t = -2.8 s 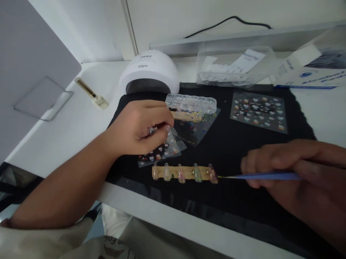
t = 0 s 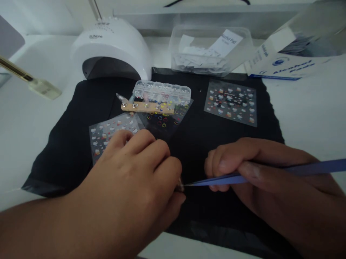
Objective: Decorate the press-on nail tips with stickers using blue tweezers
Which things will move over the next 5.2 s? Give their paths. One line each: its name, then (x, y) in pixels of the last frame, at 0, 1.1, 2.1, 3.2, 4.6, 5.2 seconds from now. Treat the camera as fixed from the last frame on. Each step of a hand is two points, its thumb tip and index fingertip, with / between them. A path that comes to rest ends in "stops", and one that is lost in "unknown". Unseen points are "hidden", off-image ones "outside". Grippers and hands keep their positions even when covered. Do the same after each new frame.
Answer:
blue tweezers: (273, 173) (278, 173) (282, 173) (276, 174) hidden hidden
left hand: (180, 179)/(172, 181) (178, 178)/(171, 180) (167, 185)/(172, 185) (180, 188)/(175, 177) (39, 141)/(48, 131) (81, 138)/(92, 142)
right hand: (226, 157)/(224, 173) (223, 159)/(221, 171) (220, 161)/(224, 175) (227, 158)/(226, 173) unknown

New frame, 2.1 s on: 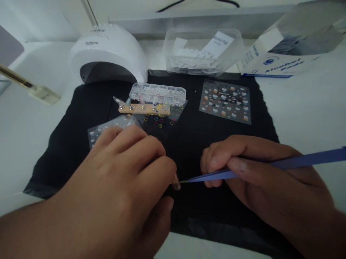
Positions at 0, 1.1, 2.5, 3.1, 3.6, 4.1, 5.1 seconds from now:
blue tweezers: (268, 166) (262, 167) hidden hidden (257, 147) (275, 154) (257, 147)
left hand: (164, 183)/(169, 183) (177, 185)/(172, 175) (40, 144)/(47, 134) (80, 140)/(90, 144) (100, 148)/(108, 150) (173, 196)/(172, 179) (161, 176)/(169, 165)
right hand: (212, 158)/(216, 171) (219, 155)/(218, 168) unknown

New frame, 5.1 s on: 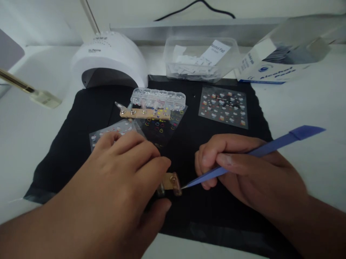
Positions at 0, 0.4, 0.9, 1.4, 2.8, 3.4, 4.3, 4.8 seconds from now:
blue tweezers: (253, 155) (244, 145) (239, 144) (252, 147) (232, 141) (228, 139) stops
left hand: (163, 182)/(170, 171) (177, 187)/(169, 189) (171, 185)/(179, 170) (171, 174)/(190, 164) (167, 186)/(176, 164) (174, 182)/(178, 176) (175, 183)/(176, 175) (177, 184)/(177, 174)
right hand: (206, 154)/(206, 167) (204, 147)/(203, 159) (203, 150)/(203, 159) (215, 151)/(213, 157) (201, 148)/(201, 154) (198, 147)/(196, 154) stops

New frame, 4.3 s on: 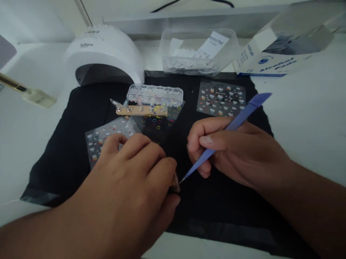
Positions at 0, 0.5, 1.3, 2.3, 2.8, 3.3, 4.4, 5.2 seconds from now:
blue tweezers: (225, 133) (225, 133) (227, 133) (246, 123) (248, 122) (249, 124) (251, 123) hidden
left hand: (173, 180)/(174, 172) (175, 181)/(175, 170) (160, 194)/(168, 195) (164, 175)/(184, 186) (166, 175)/(190, 183) (166, 175)/(180, 188) unknown
right hand: (196, 144)/(194, 150) (196, 144)/(193, 151) (197, 146)/(194, 151) (223, 119)/(228, 124) (223, 118)/(229, 124) (224, 121)/(230, 127) (227, 117)/(230, 125) unknown

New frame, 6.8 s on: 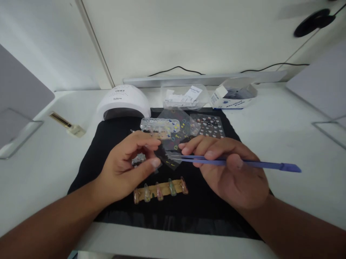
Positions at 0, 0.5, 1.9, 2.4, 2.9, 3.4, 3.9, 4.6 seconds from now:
blue tweezers: (235, 163) (233, 166) hidden (192, 167) (196, 167) (214, 167) (216, 175) (209, 175)
clear sticker sheet with colorful hearts: (176, 135) (171, 137) (160, 134) (160, 138) (166, 143) (174, 133) (177, 141) (173, 146)
left hand: (157, 159)/(162, 145) (166, 166)/(166, 148) (154, 155)/(153, 146) (154, 160)/(155, 150) (159, 166)/(158, 155) (161, 165)/(163, 157) (167, 178)/(166, 154) (162, 172)/(168, 158)
right hand: (235, 152)/(207, 160) (242, 154)/(206, 162) unknown

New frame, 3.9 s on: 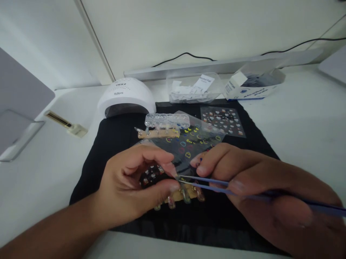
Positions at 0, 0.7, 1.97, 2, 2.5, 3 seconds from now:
blue tweezers: (262, 195) (254, 196) (256, 203) (256, 203) (255, 200) (255, 195)
clear sticker sheet with colorful hearts: (192, 142) (187, 148) (187, 145) (187, 145) (188, 145) (186, 150)
left hand: (181, 187)/(180, 160) (174, 179)/(182, 164) (180, 188)/(186, 186) (181, 188)/(187, 186) (181, 186)/(188, 186) (179, 185)/(183, 182)

